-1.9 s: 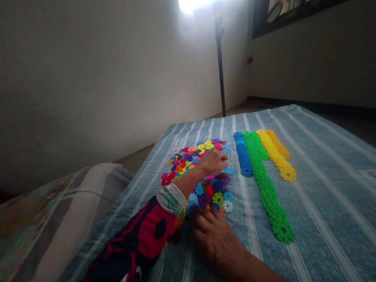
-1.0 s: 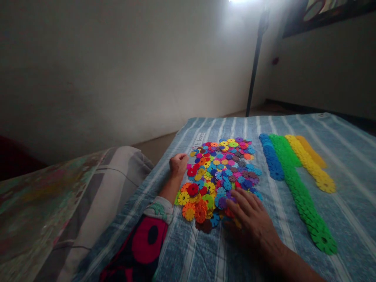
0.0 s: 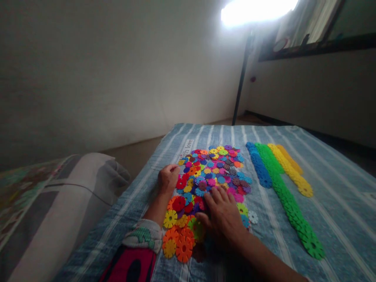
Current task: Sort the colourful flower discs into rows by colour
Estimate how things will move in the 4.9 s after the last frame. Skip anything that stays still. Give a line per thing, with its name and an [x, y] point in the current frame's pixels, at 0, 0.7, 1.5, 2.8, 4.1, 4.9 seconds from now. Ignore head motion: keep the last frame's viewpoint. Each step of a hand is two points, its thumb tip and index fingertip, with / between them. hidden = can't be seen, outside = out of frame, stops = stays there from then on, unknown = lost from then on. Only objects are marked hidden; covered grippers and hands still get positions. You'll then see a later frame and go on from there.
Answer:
right hand: [200, 211]/[205, 195] [213, 157]/[220, 155] [210, 156]/[215, 156] [204, 155]/[208, 159] [271, 177]/[266, 181] [189, 204]/[196, 197]

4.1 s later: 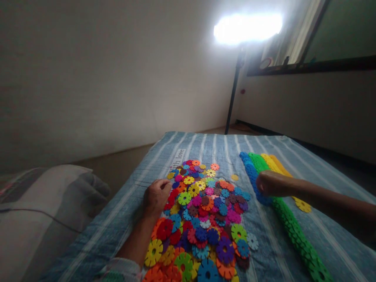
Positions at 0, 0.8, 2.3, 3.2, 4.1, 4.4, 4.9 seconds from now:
blue flower disc: [263, 196] [266, 204] [266, 204] hidden hidden hidden hidden
blue flower disc: hidden hidden hidden hidden [196, 188] [210, 176] [265, 193]
right hand: [269, 192]/[264, 196] [179, 231]/[187, 220] [203, 193]/[204, 198] [194, 193]/[196, 190] [199, 187]/[197, 185] [211, 173]/[211, 174] [265, 194]/[264, 195]

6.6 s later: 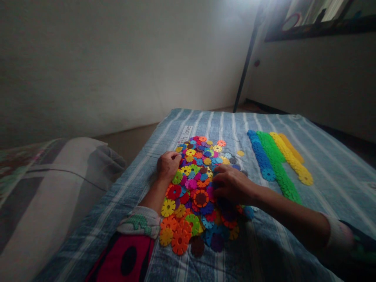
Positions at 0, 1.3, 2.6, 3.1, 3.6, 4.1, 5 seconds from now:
right hand: [214, 192]/[218, 191] [225, 194]/[228, 193] [269, 169]/[269, 172] [267, 169]/[263, 169] [231, 217]/[227, 207] [217, 213]/[218, 210] [217, 218]/[214, 208]

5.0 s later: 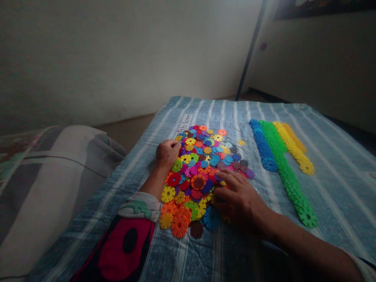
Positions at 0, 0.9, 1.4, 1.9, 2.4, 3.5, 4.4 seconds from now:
right hand: [215, 204]/[212, 195] [209, 219]/[208, 223] [204, 223]/[199, 215] [214, 208]/[210, 207] [208, 212]/[200, 204] [223, 194]/[221, 197] [225, 213]/[218, 199]

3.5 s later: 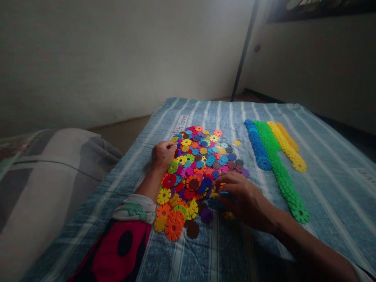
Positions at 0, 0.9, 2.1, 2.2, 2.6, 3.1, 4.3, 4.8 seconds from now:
blue flower disc: [215, 203] [216, 208] [271, 164] [266, 163] [266, 165] hidden [263, 167] [263, 167]
right hand: [219, 194]/[217, 197] [221, 213]/[214, 199] [273, 164]/[271, 163] [270, 165]/[267, 164] [271, 164]/[265, 158] [248, 167]/[243, 164] [202, 174]/[203, 173] [209, 169]/[209, 168]

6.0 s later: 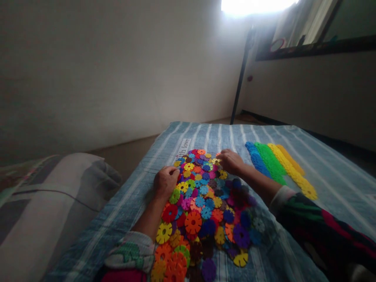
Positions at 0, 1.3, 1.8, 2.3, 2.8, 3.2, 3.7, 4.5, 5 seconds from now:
golden yellow flower disc: hidden [224, 173] [237, 166] [312, 185] [317, 192] [318, 193] stops
green flower disc: hidden hidden hidden hidden hidden hidden hidden [242, 170] [287, 170]
right hand: [220, 162]/[217, 163] [223, 175]/[221, 171] [237, 165]/[233, 163] [309, 185]/[304, 184] [312, 188]/[310, 188] [286, 182]/[283, 185] [215, 183]/[217, 182] [244, 170]/[247, 172] [289, 169]/[290, 170]

